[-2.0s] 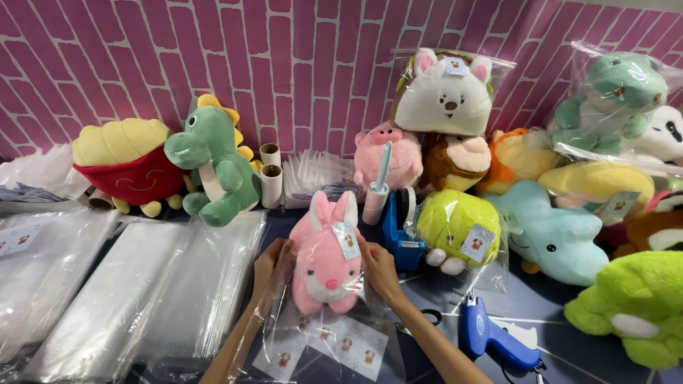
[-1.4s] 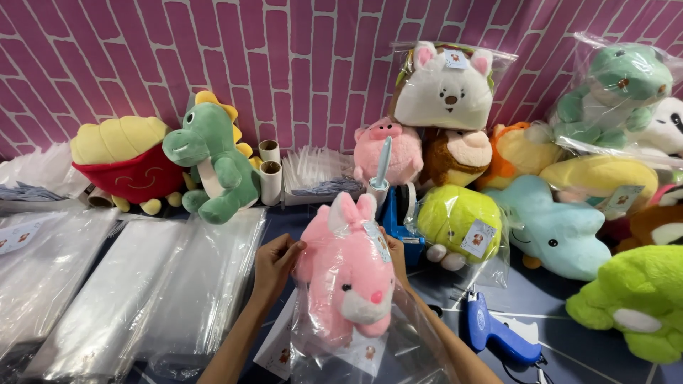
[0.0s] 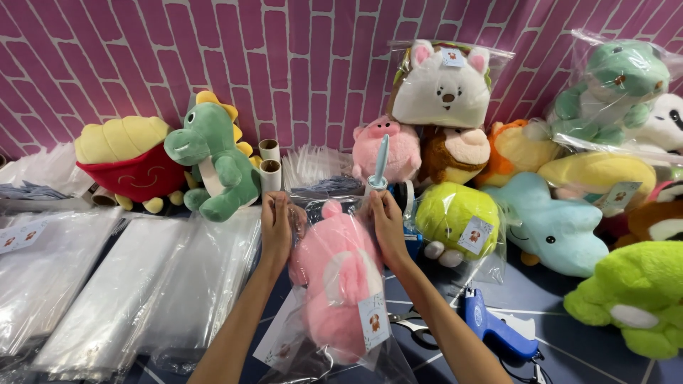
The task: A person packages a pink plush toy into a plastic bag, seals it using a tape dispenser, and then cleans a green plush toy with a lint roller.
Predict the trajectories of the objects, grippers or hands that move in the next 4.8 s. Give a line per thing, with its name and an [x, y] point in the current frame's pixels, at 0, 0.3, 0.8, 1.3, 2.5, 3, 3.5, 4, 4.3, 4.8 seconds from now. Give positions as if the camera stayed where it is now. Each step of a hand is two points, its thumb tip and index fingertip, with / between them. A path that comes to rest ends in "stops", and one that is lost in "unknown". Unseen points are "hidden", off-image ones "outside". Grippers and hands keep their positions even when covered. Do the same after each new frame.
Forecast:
pink plush bunny in a clear plastic bag: [336, 283] [333, 287] [337, 297] [332, 291] [330, 276] [336, 281] [332, 286] [334, 290] [334, 266] [331, 231]
left hand: [279, 194]/[287, 202] [269, 204]/[283, 219] [316, 219]/[322, 236] [280, 212]/[308, 215] [280, 218]/[295, 215] [283, 220]/[293, 216] [268, 211]/[272, 211] [243, 198]/[264, 202] [250, 167]/[267, 175] [278, 169]/[272, 169]
right hand: [375, 192]/[372, 209] [381, 199]/[377, 217] [365, 183]/[362, 195] [374, 209]/[359, 222] [371, 220]/[358, 212] [388, 210]/[366, 216] [382, 208]/[368, 209] [394, 202]/[380, 209] [410, 189]/[400, 197] [361, 234]/[356, 233]

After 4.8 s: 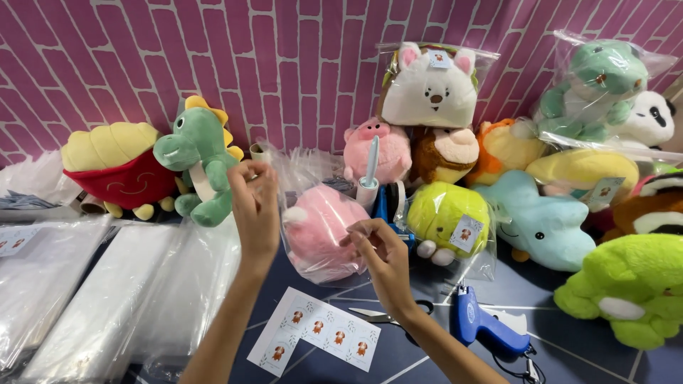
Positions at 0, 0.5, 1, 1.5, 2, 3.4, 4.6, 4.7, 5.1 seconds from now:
pink plush bunny in a clear plastic bag: [323, 233] [315, 244] [328, 264] [327, 264] [330, 230] [338, 239] [333, 233] stops
left hand: [269, 172]/[262, 172] [330, 269]/[306, 226] [266, 215]/[282, 225] [245, 198]/[259, 192] [248, 170]/[243, 174] [334, 243]/[322, 192] [312, 285]/[305, 246] [329, 287]/[316, 257] [325, 269]/[312, 264]
right hand: [353, 235]/[348, 234] [350, 224]/[314, 226] [385, 187]/[389, 174] [392, 180]/[389, 183] [405, 163]/[404, 161] [406, 166]/[405, 165] [364, 185]/[356, 192] stops

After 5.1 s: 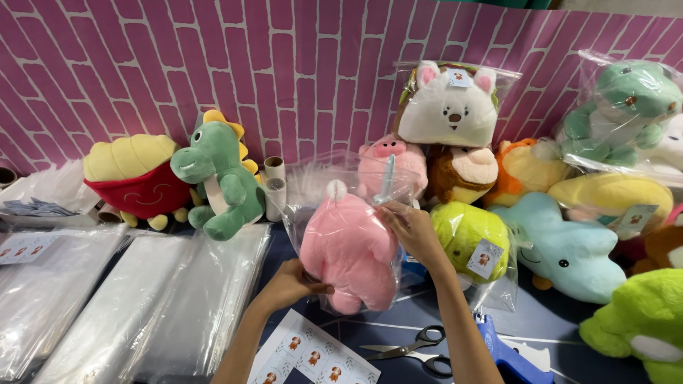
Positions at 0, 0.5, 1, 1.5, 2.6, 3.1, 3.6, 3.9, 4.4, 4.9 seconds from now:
pink plush bunny in a clear plastic bag: [348, 250] [348, 257] [341, 250] [348, 248] [352, 257] [351, 265] [345, 268] [341, 265] [341, 264] [333, 264]
left hand: [337, 291]/[324, 285] [336, 273]/[311, 214] [346, 258]/[315, 204] [318, 246]/[301, 216] [325, 278]/[302, 212] [302, 234]/[292, 215] [264, 187]/[281, 203] [264, 186]/[284, 196] [257, 185]/[283, 191] [251, 184]/[278, 192]
right hand: [381, 208]/[373, 210] [378, 213]/[373, 218] [371, 218]/[372, 225] [376, 215]/[367, 218] [396, 197]/[377, 206] [415, 195]/[400, 186] [434, 189]/[418, 193] [433, 182]/[425, 192] [439, 191]/[444, 158] [412, 201]/[401, 201]

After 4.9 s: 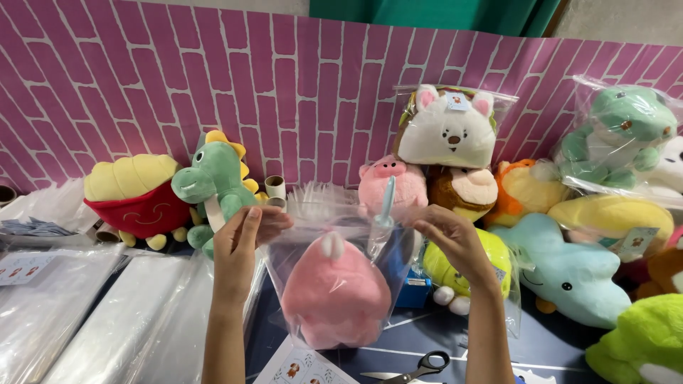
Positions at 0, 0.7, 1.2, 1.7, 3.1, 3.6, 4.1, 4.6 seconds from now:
pink plush bunny in a clear plastic bag: [335, 289] [335, 286] [340, 288] stops
left hand: [253, 208]/[280, 215] [258, 207]/[275, 214] [257, 209]/[274, 214] [259, 219]/[276, 222] [271, 244]/[273, 232] [274, 247]/[274, 241] [269, 241]/[259, 238] [260, 245]/[262, 246]
right hand: [414, 225]/[403, 224] [419, 217]/[406, 212] [426, 215]/[415, 208] [425, 217]/[416, 203] [424, 219]/[420, 205] [411, 228]/[412, 215] [417, 226]/[417, 209] [416, 223]/[422, 219]

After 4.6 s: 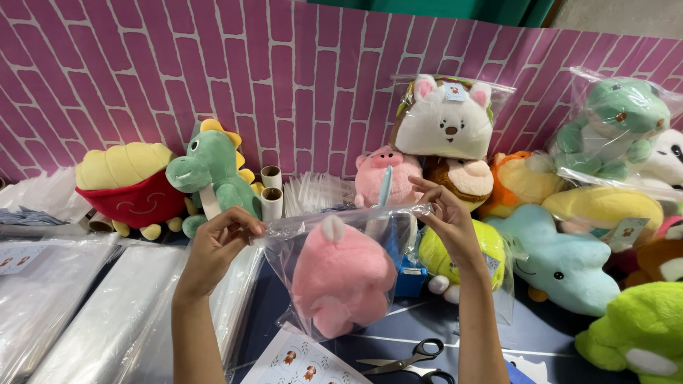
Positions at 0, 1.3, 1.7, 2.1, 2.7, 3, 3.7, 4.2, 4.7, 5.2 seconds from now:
pink plush bunny in a clear plastic bag: [341, 276] [342, 278] [342, 277] [341, 276] [338, 273] [335, 264] [339, 264] stops
left hand: [257, 232]/[260, 233] [248, 235]/[261, 241] [256, 227]/[266, 230] [261, 229]/[265, 224] [254, 218]/[256, 216] [251, 204]/[256, 204] [260, 208]/[268, 207] [259, 217]/[269, 213] [260, 213]/[254, 209] [260, 215]/[262, 221]
right hand: [413, 211]/[419, 207] [429, 214]/[422, 213] [432, 209]/[415, 207] [422, 207]/[415, 201] [421, 203]/[416, 198] [418, 201]/[415, 200] [423, 201]/[418, 193] [424, 200]/[419, 194] [420, 204]/[417, 199] [422, 206]/[414, 205]

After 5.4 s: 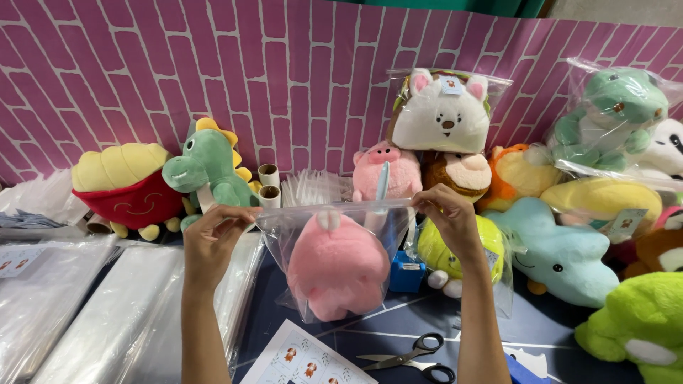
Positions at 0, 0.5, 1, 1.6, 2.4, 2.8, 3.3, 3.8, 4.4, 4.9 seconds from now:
pink plush bunny in a clear plastic bag: [337, 263] [339, 260] [339, 261] [336, 259] [338, 247] [330, 246] [322, 273] [322, 274] [324, 278] [316, 276]
left hand: [254, 217]/[256, 223] [248, 216]/[260, 222] [264, 214]/[258, 220] [259, 209]/[261, 206] [254, 206]/[263, 205] [243, 202]/[254, 201] [236, 224]/[235, 219] [218, 218]/[234, 206] [358, 218]/[355, 221] [340, 222]/[339, 222]
right hand: [417, 204]/[409, 205] [417, 199]/[407, 203] [414, 205]/[406, 204] [413, 199]/[406, 191] [419, 191]/[412, 194] [410, 197]/[407, 196] [399, 206]/[393, 197] [399, 207]/[397, 206] [398, 208]/[389, 200] [421, 211]/[410, 210]

